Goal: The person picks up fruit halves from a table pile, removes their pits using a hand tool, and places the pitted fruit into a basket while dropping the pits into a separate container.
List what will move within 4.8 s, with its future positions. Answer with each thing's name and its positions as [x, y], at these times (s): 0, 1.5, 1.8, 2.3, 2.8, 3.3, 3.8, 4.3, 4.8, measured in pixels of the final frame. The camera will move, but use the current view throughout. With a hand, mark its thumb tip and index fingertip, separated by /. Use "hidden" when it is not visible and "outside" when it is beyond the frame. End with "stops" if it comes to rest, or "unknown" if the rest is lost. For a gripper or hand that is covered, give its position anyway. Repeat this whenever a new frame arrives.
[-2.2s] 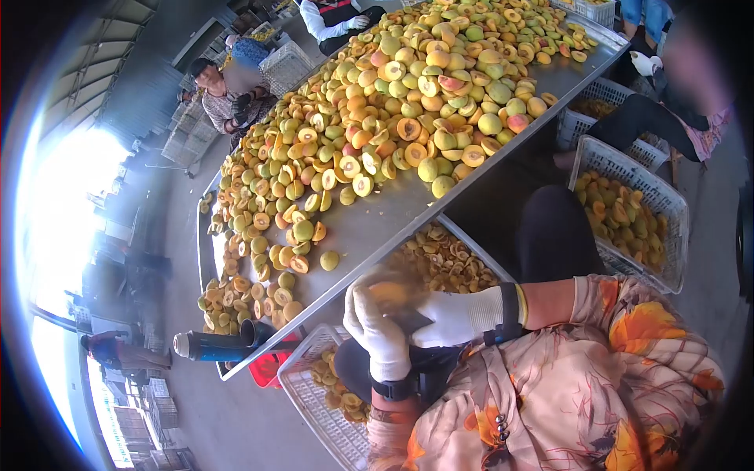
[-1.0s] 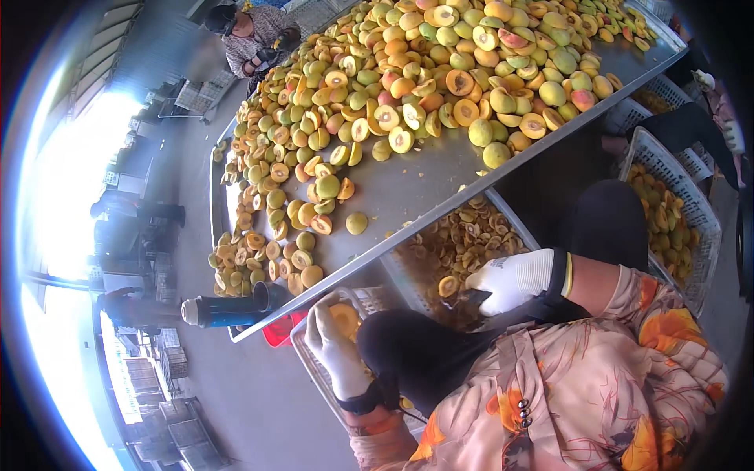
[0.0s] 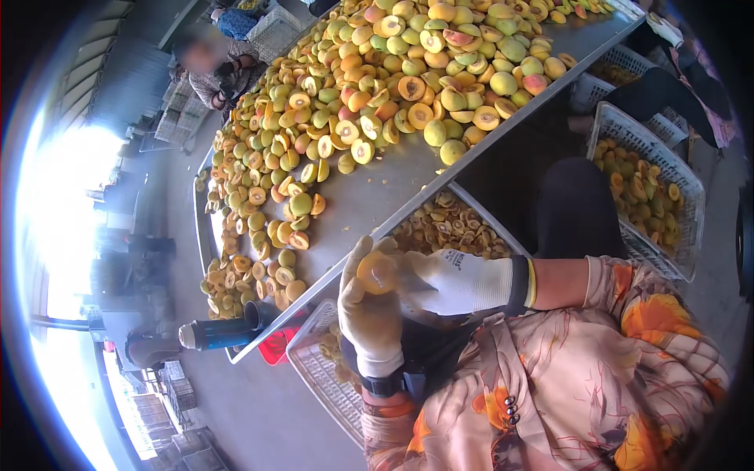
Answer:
metal pitting tool: hidden [442, 276] [402, 272] [446, 306] [431, 306] [417, 307] [425, 302] [432, 296] [421, 295]
orange peach half: [296, 290] [289, 275] [329, 274] [412, 306] [394, 301] [385, 288] [392, 278] [405, 273] [399, 271]
left hand: [350, 279]/[362, 240] [304, 276]/[287, 272] [339, 299]/[315, 252] [430, 332]/[385, 273] [373, 309]/[375, 279] [358, 287]/[368, 265] [356, 275]/[386, 252] [379, 265]/[390, 247] [369, 257]/[397, 243]
right hand: [412, 293]/[406, 278] [451, 285]/[453, 274] [410, 299]/[407, 279] [440, 322]/[437, 301] [427, 324]/[420, 310] [416, 326]/[406, 316] [430, 330]/[426, 328] [444, 324]/[439, 323] [437, 327]/[445, 324]

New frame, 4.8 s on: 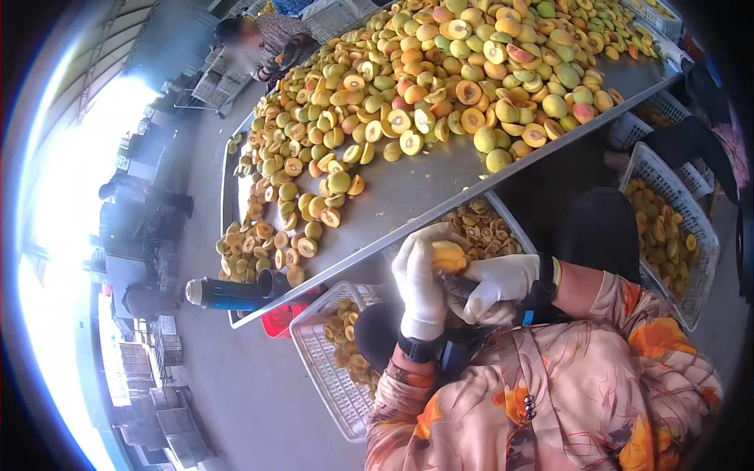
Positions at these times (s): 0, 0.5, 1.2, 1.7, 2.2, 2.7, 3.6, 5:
metal pitting tool: [458, 285] [475, 282] [469, 277] [441, 284] [450, 319] [451, 313] [462, 287] [431, 284]
red-tinged peach half: [330, 217] [330, 217] [337, 220] [405, 270] [421, 290] [424, 301] hidden hidden
yellow-green peach half: [336, 200] [336, 200] [336, 200] [336, 200] [336, 200] [336, 200] [336, 200] [371, 270]
left hand: [421, 238]/[444, 232] [320, 302]/[307, 297] [341, 219]/[330, 213] [388, 258]/[397, 237] [389, 293]/[408, 272] [394, 291]/[413, 273] [339, 313]/[334, 306] [348, 262]/[366, 241]
right hand: [469, 318]/[475, 318] [486, 293]/[489, 286] [474, 287]/[479, 275] [437, 304]/[436, 279] [442, 337]/[431, 314] [446, 334]/[437, 311] [473, 308]/[474, 297] [446, 303]/[446, 280]

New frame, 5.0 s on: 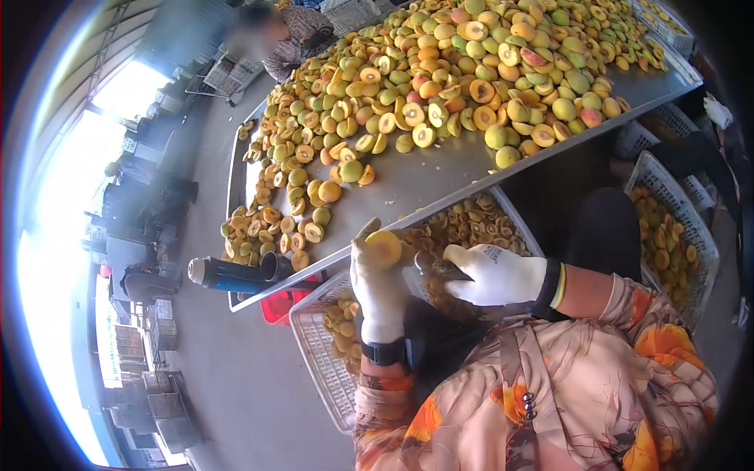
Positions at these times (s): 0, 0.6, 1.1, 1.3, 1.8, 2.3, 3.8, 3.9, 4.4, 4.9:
metal pitting tool: [439, 267] [446, 298] [440, 294] [437, 290] [447, 272] [443, 272] [460, 264] [460, 264] [459, 272] [448, 254]
yellow-green peach half: [382, 248] [416, 273] [407, 275] [406, 270] [419, 255] [411, 248] [438, 239] [444, 239] [356, 283] hidden
left hand: [360, 239]/[377, 222] [386, 282]/[403, 252] [387, 277]/[397, 255] [384, 277]/[396, 251] [403, 243]/[408, 226] [365, 234]/[404, 226] [411, 211]/[447, 224] [424, 213]/[452, 226] [350, 259]/[358, 257] [293, 232]/[278, 230]
right hand: [453, 287]/[454, 264] [438, 310]/[442, 292] [436, 314]/[438, 292] [433, 312]/[433, 290] [442, 296]/[430, 271] [435, 287]/[427, 278] [465, 294]/[466, 288] [464, 297]/[468, 290] [476, 291]/[477, 285] [453, 264]/[460, 254]

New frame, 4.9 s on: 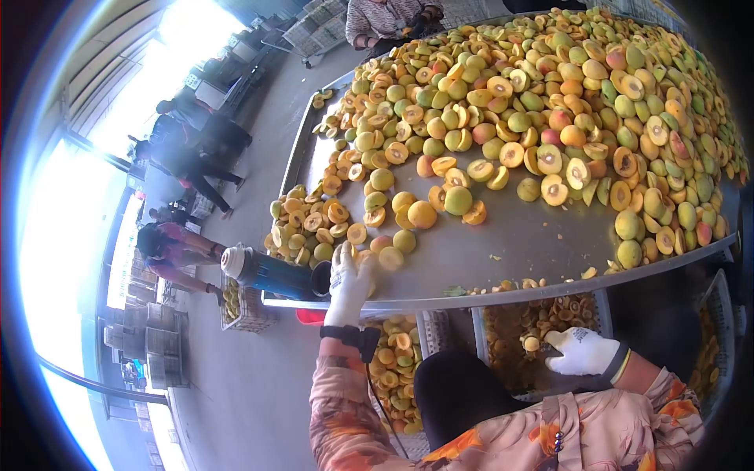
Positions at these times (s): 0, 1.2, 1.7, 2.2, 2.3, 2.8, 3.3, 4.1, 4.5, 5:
metal pitting tool: [545, 346] [558, 247] [551, 245] [552, 245] [552, 247] [539, 244] [547, 240] [593, 330] [582, 383] [572, 422]
large orange peach half: [422, 214] [422, 214] [422, 214] [464, 243] [466, 246] [466, 246] hidden hidden hidden hidden
green peach half: [404, 241] [404, 241] [404, 241] [490, 251] [494, 258] [494, 258] hidden hidden hidden hidden
bunch of peach halves: [310, 226] [317, 223] [361, 225] [405, 247] [405, 247] [405, 247] [453, 254] [512, 239] [531, 293] [531, 293]
golden peach half: hidden hidden hidden hidden hidden hidden hidden hidden [543, 320] [543, 390]
left hand: [370, 258]/[349, 246] [292, 194]/[278, 199] [338, 178]/[338, 176] [335, 149]/[328, 150] [344, 152]/[332, 146] [397, 169]/[391, 154] [463, 202]/[463, 181] [484, 181]/[471, 167] [537, 319]/[550, 284] [524, 390]/[537, 368]
right hand: [548, 362]/[555, 348] [544, 279]/[547, 268] [538, 274]/[538, 265] [537, 273]/[537, 267] [536, 272]/[536, 267] [525, 266]/[524, 265] [536, 262]/[538, 258] [588, 351]/[592, 330] [587, 399]/[593, 375] [568, 441]/[580, 423]

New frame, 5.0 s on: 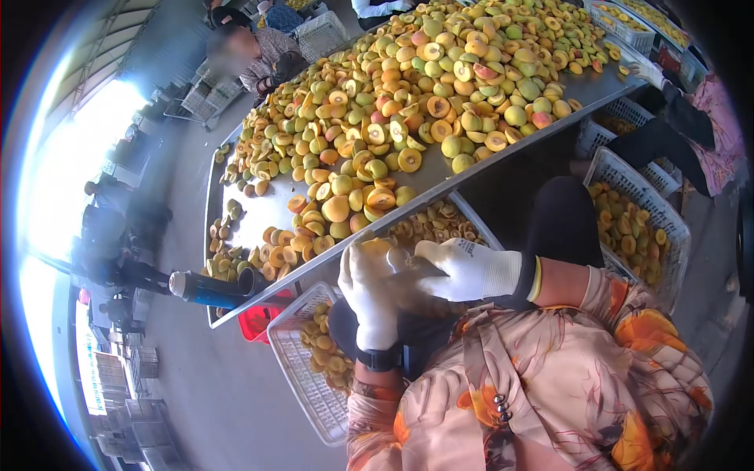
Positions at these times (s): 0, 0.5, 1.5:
left hand: [350, 248]/[366, 239] [349, 256]/[364, 243] [346, 227]/[376, 223]
right hand: [424, 284]/[427, 268] [406, 298]/[399, 284] [434, 289]/[438, 289]

